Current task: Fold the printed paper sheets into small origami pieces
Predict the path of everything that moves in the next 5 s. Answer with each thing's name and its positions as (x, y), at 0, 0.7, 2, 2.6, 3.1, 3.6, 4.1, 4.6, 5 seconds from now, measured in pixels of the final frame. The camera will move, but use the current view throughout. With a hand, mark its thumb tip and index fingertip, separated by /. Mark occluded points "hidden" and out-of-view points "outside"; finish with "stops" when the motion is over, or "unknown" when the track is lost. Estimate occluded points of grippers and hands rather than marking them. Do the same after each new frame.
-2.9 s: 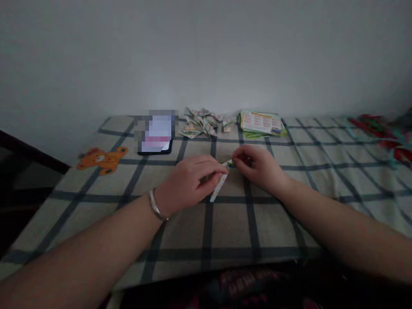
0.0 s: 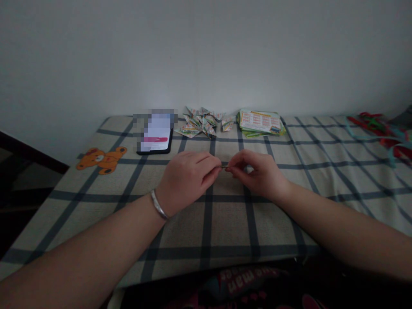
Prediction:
printed paper sheet being folded: (223, 167) (223, 169) (224, 169) (223, 172) (224, 169) (223, 165) (221, 161) (212, 164) (221, 167)
left hand: (218, 168)/(217, 169) (218, 170)/(216, 172) (220, 169)/(220, 171) (220, 170)/(220, 173) (217, 167)/(217, 171) (215, 165)/(218, 165) (212, 159)/(215, 160) (209, 154)/(213, 147) (214, 164)/(218, 160)
right hand: (230, 170)/(229, 170) (227, 173)/(227, 172) (228, 172)/(228, 171) (229, 176)/(228, 174) (231, 174)/(230, 173) (233, 169)/(233, 167) (230, 160)/(231, 159) (225, 150)/(230, 151) (228, 150)/(235, 151)

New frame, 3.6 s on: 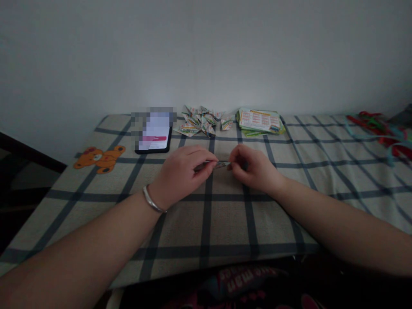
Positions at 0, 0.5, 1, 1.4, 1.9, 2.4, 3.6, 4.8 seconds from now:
printed paper sheet being folded: (222, 164) (220, 160) (211, 163) (220, 166) (218, 160) (218, 158) (218, 164) (218, 169)
left hand: (214, 163)/(217, 164) (211, 158)/(214, 159) (207, 153)/(212, 146) (213, 163)/(217, 159) (220, 173)/(217, 156) (218, 170)/(219, 151) (216, 167)/(218, 154) (212, 168)/(219, 162)
right hand: (232, 168)/(232, 166) (229, 159)/(230, 158) (224, 149)/(229, 150) (227, 149)/(234, 150) (220, 156)/(226, 152) (219, 159)/(221, 151) (224, 162)/(226, 161) (226, 168)/(229, 166)

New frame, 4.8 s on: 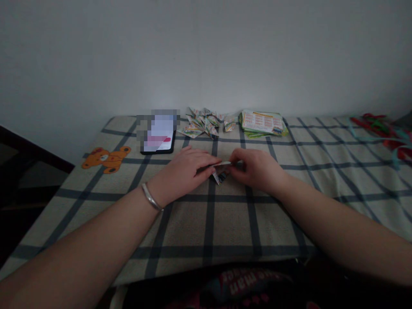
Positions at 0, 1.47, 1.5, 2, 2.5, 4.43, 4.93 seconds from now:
left hand: (216, 169)/(222, 163) (212, 177)/(217, 171) (212, 177)/(216, 171) (210, 172)/(216, 171) (211, 175)/(216, 173) (214, 183)/(215, 184) unknown
right hand: (229, 169)/(232, 167) (230, 179)/(222, 181) (230, 179)/(222, 181) (226, 177)/(223, 178) (225, 177)/(222, 178) (230, 176)/(231, 180) (227, 177)/(220, 171)

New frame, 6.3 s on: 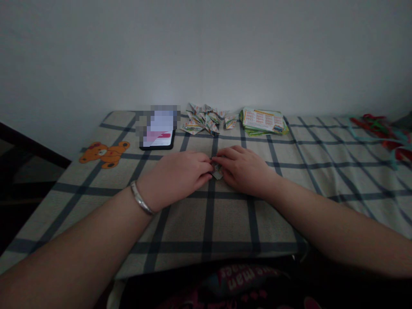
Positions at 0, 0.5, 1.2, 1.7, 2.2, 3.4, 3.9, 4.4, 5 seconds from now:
right hand: (222, 171)/(213, 161) (224, 169)/(225, 169) (228, 171)/(232, 172) (225, 173)/(223, 169) (224, 174)/(223, 173) (228, 171)/(229, 173) (234, 170)/(236, 172) (233, 169)/(235, 171) (228, 170)/(232, 170)

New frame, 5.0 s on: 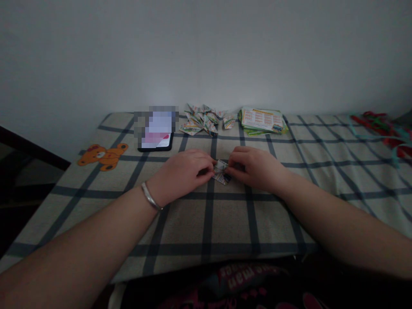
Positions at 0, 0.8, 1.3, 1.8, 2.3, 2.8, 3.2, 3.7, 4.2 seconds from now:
left hand: (214, 174)/(211, 175) (216, 176)/(213, 176) (217, 174)/(220, 171) (217, 175)/(221, 171) (219, 175)/(219, 172) (218, 176)/(218, 174) (218, 176)/(218, 173) (218, 175)/(219, 172) (217, 172)/(219, 166)
right hand: (227, 170)/(231, 171) (225, 166)/(230, 169) (225, 165)/(230, 167) (226, 165)/(228, 167) (225, 163)/(228, 165) (230, 168)/(226, 168) (229, 169)/(230, 171) (228, 167)/(227, 166) (228, 167)/(224, 165)

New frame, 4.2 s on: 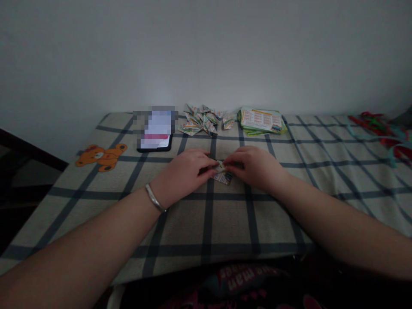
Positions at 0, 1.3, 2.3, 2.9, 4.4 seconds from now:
left hand: (216, 172)/(218, 166) (214, 177)/(218, 175) (212, 177)/(214, 178) (208, 177)/(215, 178) (208, 174)/(213, 175)
right hand: (228, 167)/(223, 165) (228, 168)/(226, 166) (231, 173)/(226, 173) (235, 172)/(233, 173) (231, 168)/(233, 167)

